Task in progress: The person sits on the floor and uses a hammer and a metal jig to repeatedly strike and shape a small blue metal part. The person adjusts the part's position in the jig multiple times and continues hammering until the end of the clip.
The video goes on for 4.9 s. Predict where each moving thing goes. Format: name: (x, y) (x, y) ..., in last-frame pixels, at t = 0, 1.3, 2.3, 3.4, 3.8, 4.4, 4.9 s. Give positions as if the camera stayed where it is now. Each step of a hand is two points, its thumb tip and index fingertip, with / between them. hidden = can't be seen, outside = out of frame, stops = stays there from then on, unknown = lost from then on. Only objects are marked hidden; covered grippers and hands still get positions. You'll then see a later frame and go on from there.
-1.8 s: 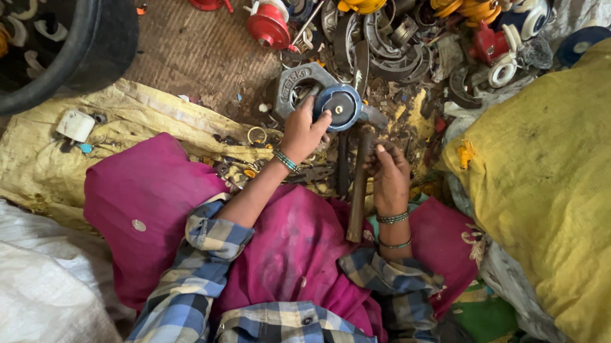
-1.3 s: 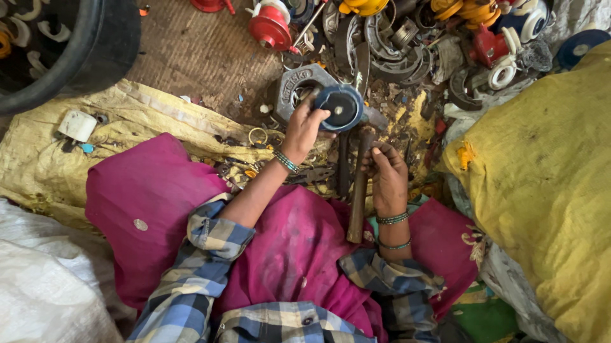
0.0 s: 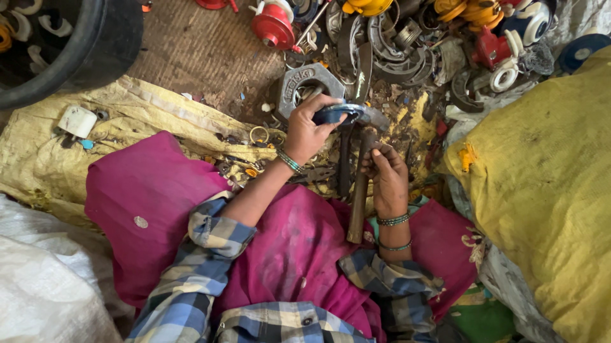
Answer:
round blue metal regulator part: (339, 114) (328, 107) (342, 116) (349, 109) (341, 101) stops
hammer with wooden handle: (364, 168) (363, 163) (373, 161) (448, 158) (375, 152) (383, 148) (373, 145)
left hand: (343, 115)/(337, 102) (324, 107)/(316, 87) (328, 126)/(334, 94) (328, 113)/(327, 103) (327, 109)/(324, 100) (331, 111)/(329, 104) (333, 112)/(330, 105)
right hand: (377, 151)/(373, 147) (364, 156)/(359, 155) (373, 148)/(366, 149) (399, 178)/(441, 161) (362, 171)/(389, 144) (368, 167)/(396, 143) (368, 167)/(395, 140)

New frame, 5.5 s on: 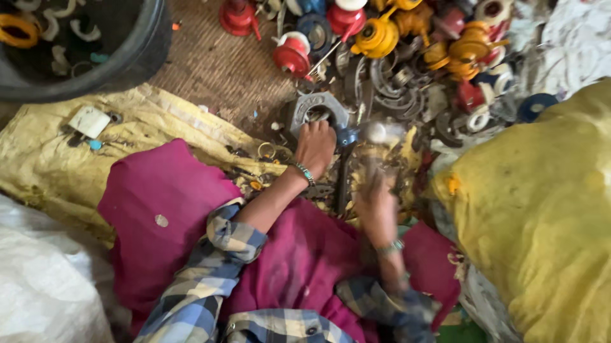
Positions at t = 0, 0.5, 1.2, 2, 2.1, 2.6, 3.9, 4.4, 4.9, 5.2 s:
round blue metal regulator part: (345, 136) (346, 139) (340, 133) (346, 141) (346, 140) (345, 131) (342, 140) (339, 126) (362, 155) (364, 165)
hammer with wooden handle: (373, 171) (523, 213) (518, 205) (548, 248) (542, 243) (438, 181) (375, 177) (377, 191) (392, 202) (392, 202)
left hand: (329, 137)/(328, 134) (327, 141)/(326, 136) (325, 135)/(324, 130) (329, 142)/(328, 140) (329, 143)/(328, 141) (326, 136)/(326, 132) (331, 147)/(324, 140) (337, 131)/(328, 141) (348, 152)/(350, 166) (354, 165)/(343, 157)
right hand: (372, 189)/(390, 174) (405, 198)/(435, 188) (448, 212)/(501, 209) (478, 225)/(519, 212) (430, 206)/(445, 191) (399, 202)/(432, 187) (373, 198)/(391, 179) (366, 193)/(370, 186) (356, 182)/(382, 135) (351, 186)/(379, 147)

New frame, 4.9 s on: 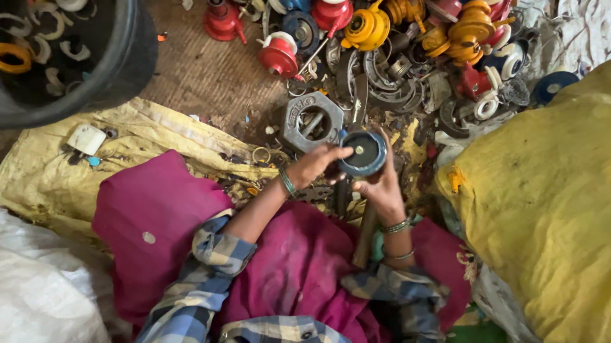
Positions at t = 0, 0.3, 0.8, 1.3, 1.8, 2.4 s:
round blue metal regulator part: (362, 152) (365, 162) (354, 174) (355, 173) (364, 165) (320, 111)
left hand: (347, 150)/(352, 164) (355, 163)/(344, 155) (346, 163)/(358, 147) (351, 161)/(361, 145) (360, 195)/(371, 155) (324, 121)/(317, 109)
right hand: (355, 182)/(382, 130) (351, 186)/(381, 143) (344, 192)/(361, 156) (339, 190)/(367, 154) (378, 173)/(371, 159) (383, 165)/(376, 152)

